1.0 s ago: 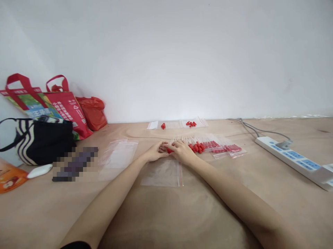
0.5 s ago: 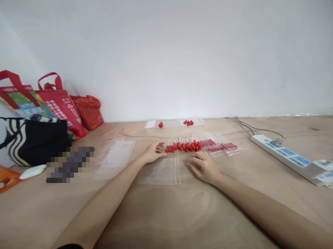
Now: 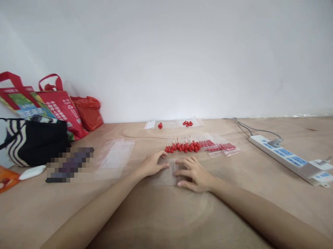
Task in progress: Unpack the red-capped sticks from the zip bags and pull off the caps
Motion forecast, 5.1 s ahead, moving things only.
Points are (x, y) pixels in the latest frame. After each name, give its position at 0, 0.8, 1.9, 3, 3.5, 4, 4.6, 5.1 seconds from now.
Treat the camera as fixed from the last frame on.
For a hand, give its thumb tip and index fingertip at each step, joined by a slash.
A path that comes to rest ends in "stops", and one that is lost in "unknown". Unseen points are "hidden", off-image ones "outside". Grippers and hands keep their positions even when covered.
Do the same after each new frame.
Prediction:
clear zip bag: (160, 174) (115, 164) stops
clear zip bag: (222, 149) (220, 150) (194, 153) (168, 172) stops
left hand: (169, 166)/(167, 159) (112, 155)/(103, 152) (160, 156)/(160, 150) (180, 163)/(185, 165) (181, 162)/(183, 165) (181, 163)/(183, 166) (178, 161)/(180, 165) (177, 159)/(180, 162)
right hand: (179, 186)/(174, 176) (210, 143)/(212, 141) (202, 144)/(202, 147) (183, 171)/(186, 155) (183, 171)/(186, 155) (182, 171)/(185, 155) (186, 169)/(183, 165) (183, 168)/(181, 167)

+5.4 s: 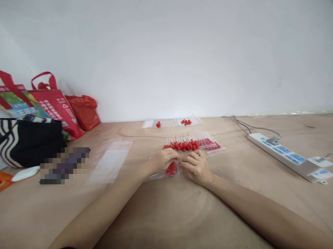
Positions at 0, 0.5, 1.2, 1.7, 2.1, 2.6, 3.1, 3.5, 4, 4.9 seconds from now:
bunch of red-capped sticks: hidden hidden hidden hidden hidden (180, 166) (182, 167) (192, 167) (206, 139) (122, 168)
left hand: (176, 159)/(179, 162) (177, 161)/(179, 164) (176, 160)/(175, 166) (170, 180)/(171, 160) (171, 178)/(172, 161) (170, 178)/(172, 161) (171, 178)/(173, 162) (171, 179)/(173, 162) (176, 156)/(177, 157) (165, 141)/(164, 142)
right hand: (184, 164)/(179, 166) (183, 164)/(178, 165) (181, 169)/(185, 174) (186, 168)/(182, 169) (177, 179)/(176, 168) (182, 170)/(182, 168) (185, 175)/(183, 168) (193, 173)/(191, 167) (204, 143)/(205, 141) (192, 164)/(188, 159)

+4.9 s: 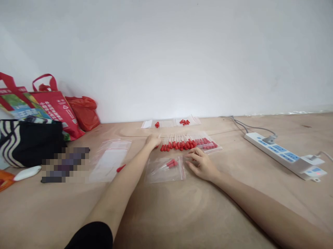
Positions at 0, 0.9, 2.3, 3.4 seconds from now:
bunch of red-capped sticks: (121, 168) (120, 157) hidden (156, 148)
bunch of red-capped sticks: (168, 165) (168, 165) (168, 165) (175, 173)
left hand: (163, 142)/(162, 142) (132, 156)/(129, 154) unknown
right hand: (189, 163)/(185, 159) (189, 163)/(185, 160) (189, 164)/(185, 162) (179, 181)/(182, 170)

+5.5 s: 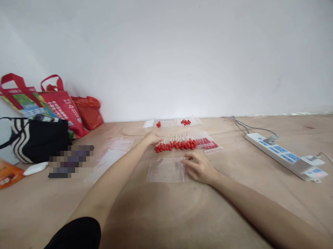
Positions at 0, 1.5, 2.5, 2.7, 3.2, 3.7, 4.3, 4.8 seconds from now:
clear zip bag: (166, 170) (115, 160) (110, 162) stops
clear zip bag: (207, 144) (206, 144) (207, 138) (179, 165) (172, 171) stops
bunch of red-capped sticks: hidden hidden (208, 138) (183, 167) (175, 173) stops
left hand: (162, 140)/(159, 142) (115, 155)/(103, 146) (166, 160)/(166, 151) (159, 152)/(160, 146) (178, 182)/(177, 160) (182, 161)/(187, 162) stops
right hand: (189, 166)/(182, 163) (214, 140)/(217, 142) (215, 135)/(215, 141) (192, 150)/(195, 154) (183, 165)/(186, 160) (184, 168)/(186, 155) stops

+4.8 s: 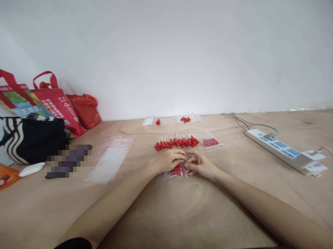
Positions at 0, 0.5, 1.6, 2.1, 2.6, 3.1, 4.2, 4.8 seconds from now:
bunch of red-capped sticks: (176, 171) (176, 171) (176, 169) (175, 170) (175, 170) (177, 168) (180, 166) (200, 156)
left hand: (184, 160)/(187, 162) (183, 162)/(186, 165) (179, 158)/(183, 164) (182, 161)/(181, 165) (181, 162)/(179, 168) (172, 173)/(175, 158) (171, 170)/(176, 161) (169, 171)/(172, 161)
right hand: (184, 166)/(186, 154) (187, 169)/(186, 154) (187, 165)/(185, 162) (186, 166)/(186, 169) (185, 166)/(188, 170) (191, 166)/(186, 168) (182, 174)/(183, 167) (207, 155)/(207, 150)

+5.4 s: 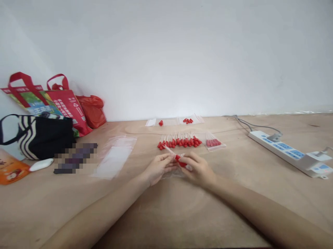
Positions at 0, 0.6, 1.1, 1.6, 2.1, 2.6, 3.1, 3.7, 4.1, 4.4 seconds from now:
clear zip bag: (173, 172) (173, 172) (173, 172) (171, 166) stops
bunch of red-capped sticks: (176, 157) (152, 142) (155, 144) stops
bunch of red-capped sticks: (177, 162) (177, 162) (177, 162) (177, 162) (178, 162) (190, 160) (195, 143) (164, 139) stops
left hand: (175, 155)/(178, 158) (159, 140)/(156, 142) (159, 140)/(155, 143) (154, 142)/(153, 145) (173, 171)/(177, 159) (173, 172)/(177, 160) (176, 156)/(178, 158) (170, 139)/(166, 138) (174, 139)/(170, 137) (168, 137)/(165, 136)
right hand: (183, 166)/(178, 162) (193, 155)/(190, 151) (190, 163)/(190, 164) (188, 163)/(189, 165) (180, 170)/(181, 165) (193, 166)/(193, 162) (201, 148)/(198, 143) (191, 161)/(185, 156) (192, 162)/(185, 160) (193, 162)/(186, 160)

